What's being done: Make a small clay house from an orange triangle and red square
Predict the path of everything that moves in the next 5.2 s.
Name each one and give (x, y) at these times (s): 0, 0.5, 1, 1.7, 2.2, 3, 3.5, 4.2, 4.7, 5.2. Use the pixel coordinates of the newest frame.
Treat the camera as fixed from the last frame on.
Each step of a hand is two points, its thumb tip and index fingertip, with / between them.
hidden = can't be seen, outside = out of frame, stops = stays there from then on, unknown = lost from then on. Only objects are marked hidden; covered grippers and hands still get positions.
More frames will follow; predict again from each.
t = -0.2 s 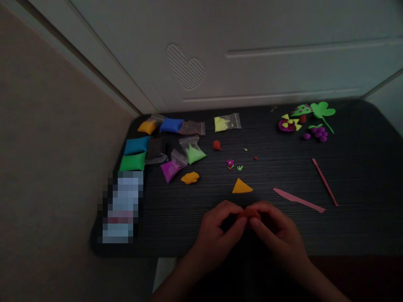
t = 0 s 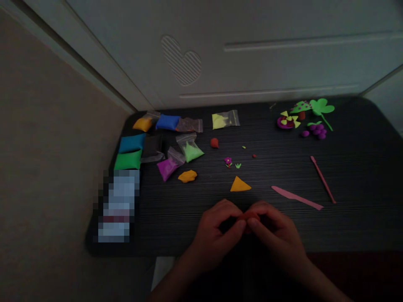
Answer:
large red clay piece: (248, 216) (251, 215) (253, 214) (254, 213) (257, 216) stops
left hand: (246, 223)/(249, 225) (248, 223)/(248, 223) (251, 223)/(250, 223) (241, 218)/(243, 213) (255, 228)/(255, 209) (254, 226)/(254, 210) stops
right hand: (250, 222)/(246, 222) (254, 218)/(253, 213) (258, 214)/(259, 210) (259, 215)/(259, 209) (269, 227)/(259, 201) (264, 229)/(256, 208) (263, 227)/(255, 206) (263, 226)/(254, 207) (265, 226)/(255, 208) (269, 224)/(259, 205)

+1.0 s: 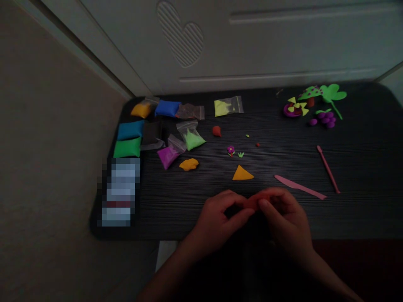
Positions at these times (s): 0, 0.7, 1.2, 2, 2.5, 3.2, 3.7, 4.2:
left hand: (252, 210)/(251, 211) (243, 205)/(244, 201) (256, 215)/(256, 197) (254, 213)/(255, 198) stops
right hand: (260, 202)/(260, 198) (260, 203)/(260, 197) (269, 214)/(261, 190) (264, 217)/(257, 197) (263, 214)/(256, 195) (263, 213)/(255, 196) (265, 214)/(256, 196) (269, 212)/(260, 193)

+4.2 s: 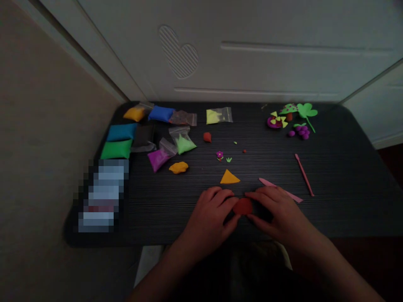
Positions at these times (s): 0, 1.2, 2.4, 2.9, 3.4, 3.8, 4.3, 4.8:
large red clay piece: (243, 206) (241, 207) (236, 206) (240, 207) (240, 208) (238, 204) (238, 208) (224, 215)
left hand: (237, 215)/(241, 202) (234, 219)/(241, 215) (228, 214)/(227, 211) (232, 212)/(235, 207) (233, 209)/(234, 200) (231, 201)/(232, 197) (232, 211)/(237, 199) (228, 210)/(224, 210)
right hand: (253, 215)/(245, 197) (246, 224)/(244, 198) (244, 218)/(241, 199) (244, 216)/(238, 201) (244, 211)/(244, 203) (247, 211)/(242, 197) (245, 212)/(246, 202) (248, 213)/(240, 207)

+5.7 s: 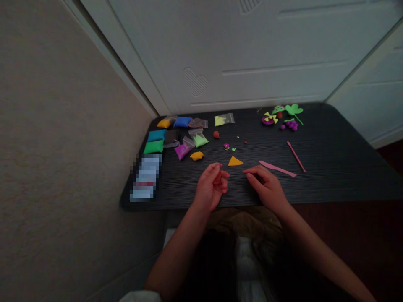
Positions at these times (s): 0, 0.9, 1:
left hand: (218, 166)/(220, 169) (207, 164)/(219, 175) (214, 165)/(217, 162)

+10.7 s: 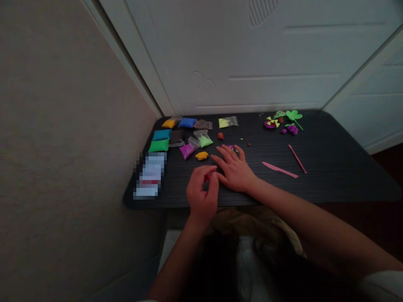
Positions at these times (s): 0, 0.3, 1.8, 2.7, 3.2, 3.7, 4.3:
left hand: (215, 175)/(217, 170) (208, 178)/(210, 172) (246, 171)/(242, 151) (171, 162)/(170, 147) (184, 173)/(187, 160) (281, 166)/(284, 148) (290, 185)/(287, 163)

